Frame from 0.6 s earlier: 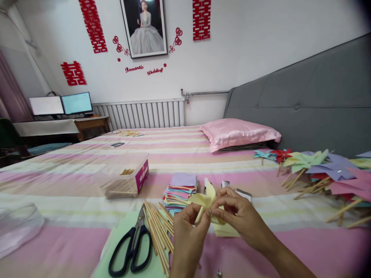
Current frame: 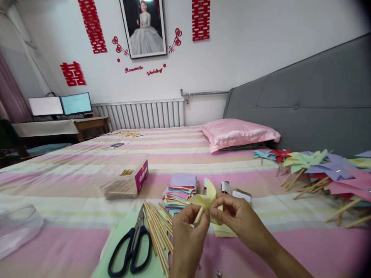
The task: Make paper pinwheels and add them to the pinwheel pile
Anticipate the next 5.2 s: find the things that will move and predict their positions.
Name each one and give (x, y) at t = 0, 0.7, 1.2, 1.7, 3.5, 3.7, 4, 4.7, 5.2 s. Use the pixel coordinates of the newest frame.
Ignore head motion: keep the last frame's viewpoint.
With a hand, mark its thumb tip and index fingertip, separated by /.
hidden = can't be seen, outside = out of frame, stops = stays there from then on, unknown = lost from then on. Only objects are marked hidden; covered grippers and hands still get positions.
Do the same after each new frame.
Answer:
yellow paper pinwheel: (206, 201) (211, 205) (210, 206) (214, 206) (208, 207) (213, 205) (220, 202) (224, 213) (228, 214)
wooden stick: hidden hidden hidden hidden hidden hidden hidden (203, 208) (216, 214)
left hand: (210, 210)/(211, 218) (210, 211)/(213, 211) (211, 212)/(213, 215) (216, 214)/(217, 219) (176, 225)/(181, 232) (177, 224)/(184, 227) (177, 225)/(185, 228) (201, 211)/(204, 215) (218, 218)/(219, 220)
right hand: (212, 209)/(213, 215) (211, 211)/(205, 207) (210, 211)/(205, 206) (212, 211)/(212, 212) (208, 208)/(217, 216) unknown

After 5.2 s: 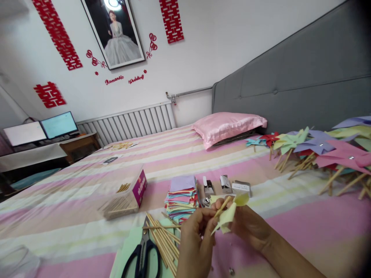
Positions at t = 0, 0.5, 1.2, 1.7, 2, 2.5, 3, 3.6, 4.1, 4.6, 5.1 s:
yellow paper pinwheel: (228, 212) (223, 215) (219, 229) (219, 230) (219, 231) (219, 233) (218, 235) (219, 223) (223, 219) (219, 192) (222, 186)
wooden stick: (217, 215) (216, 213) (208, 217) (208, 218) (208, 219) (208, 221) (207, 224) (209, 219) (212, 216) (214, 213) (222, 213)
left hand: (219, 218)/(221, 220) (213, 219)/(219, 219) (205, 229)/(203, 224) (206, 230)/(203, 225) (203, 233)/(203, 223) (207, 233)/(201, 226) (206, 233)/(202, 230) (209, 227)/(206, 229) (211, 230)/(211, 230) (217, 215)/(218, 214) (229, 220)/(232, 227)
right hand: (230, 206)/(225, 207) (227, 212)/(222, 213) (217, 227)/(216, 225) (216, 229)/(217, 228) (215, 230)/(217, 229) (215, 231)/(217, 230) (215, 232)/(217, 233) (219, 222)/(221, 228) (221, 218)/(222, 222) (222, 193)/(228, 187) (223, 186)/(219, 185)

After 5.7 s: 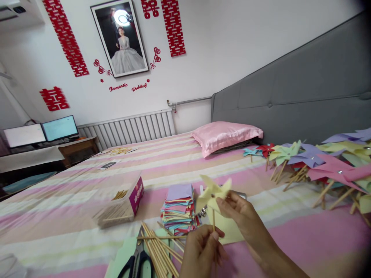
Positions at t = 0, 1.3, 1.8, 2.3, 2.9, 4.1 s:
yellow paper pinwheel: (214, 195) (202, 189) (206, 191) (207, 192) (204, 191) (207, 192)
wooden stick: (214, 222) (203, 217) (204, 217) (205, 218) (203, 216) (206, 219)
left hand: (219, 228)/(223, 236) (209, 221)/(214, 227) (209, 221)/(214, 228) (208, 221)/(215, 229) (207, 221)/(212, 227) (209, 222)/(215, 230)
right hand: (218, 196)/(215, 193) (210, 208)/(212, 215) (231, 187)/(227, 177) (231, 188)/(226, 182) (219, 196)/(213, 200) (219, 200)/(214, 197)

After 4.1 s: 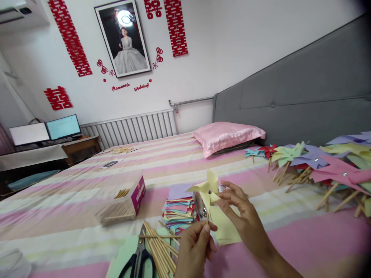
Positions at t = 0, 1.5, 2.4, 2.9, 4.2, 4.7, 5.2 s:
yellow paper pinwheel: (209, 192) (207, 190) (208, 191) (212, 193) (212, 193) (208, 191) (198, 188)
wooden stick: (208, 219) (205, 217) (205, 218) (209, 220) (208, 221) (206, 217) (200, 213)
left hand: (211, 222)/(217, 229) (210, 221)/(215, 228) (209, 221)/(215, 229) (213, 224)/(218, 233) (214, 224)/(218, 234) (210, 221)/(215, 229) (205, 219)/(210, 224)
right hand: (221, 199)/(216, 197) (229, 195)/(216, 193) (221, 201)/(221, 194) (220, 201)/(220, 198) (233, 191)/(226, 188) (223, 197)/(218, 196) (219, 203)/(214, 203)

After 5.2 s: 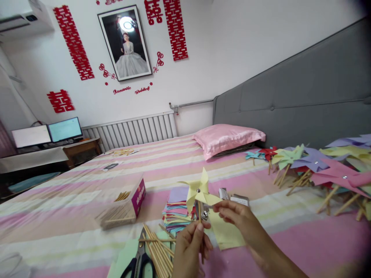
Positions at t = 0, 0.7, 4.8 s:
yellow paper pinwheel: (199, 191) (213, 194) (288, 157)
wooden stick: (200, 216) (208, 214) (281, 175)
left hand: (206, 222)/(211, 227) (216, 229)/(219, 232) (205, 226)/(207, 227)
right hand: (219, 206)/(214, 206) (209, 219)/(213, 233) (249, 178)/(249, 177)

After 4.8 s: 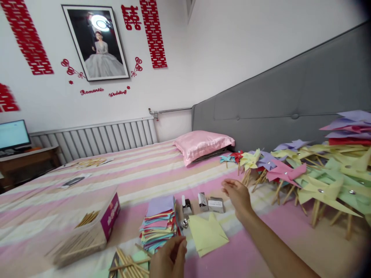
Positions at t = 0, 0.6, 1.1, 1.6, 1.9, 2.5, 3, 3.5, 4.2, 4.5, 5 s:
slit yellow paper square: (208, 233) (208, 233) (206, 236) (207, 229) (204, 212) (203, 199) (200, 204) (211, 191) (204, 198) (193, 225) (196, 236)
slit yellow paper square: hidden hidden hidden hidden (209, 229) (199, 229) (209, 253) (203, 241) (202, 229) (202, 229) hidden
left hand: (185, 240)/(188, 240) (187, 243)/(190, 244) (189, 242)/(191, 242) (189, 243)/(191, 243) (190, 244)/(191, 243) (191, 239)/(178, 224) (199, 245)/(202, 251) (193, 237)/(189, 228) (194, 237)/(191, 230) (187, 232)/(191, 237) (196, 240)/(198, 235)
right hand: (224, 183)/(223, 182) (215, 246)/(201, 222) (216, 253)/(201, 226) (215, 232)/(210, 237) (213, 208)/(213, 218) (211, 197)/(206, 196) (209, 199)/(202, 197) (219, 189)/(214, 182) (213, 196)/(206, 192) (200, 217)/(195, 219) (201, 218)/(193, 215)

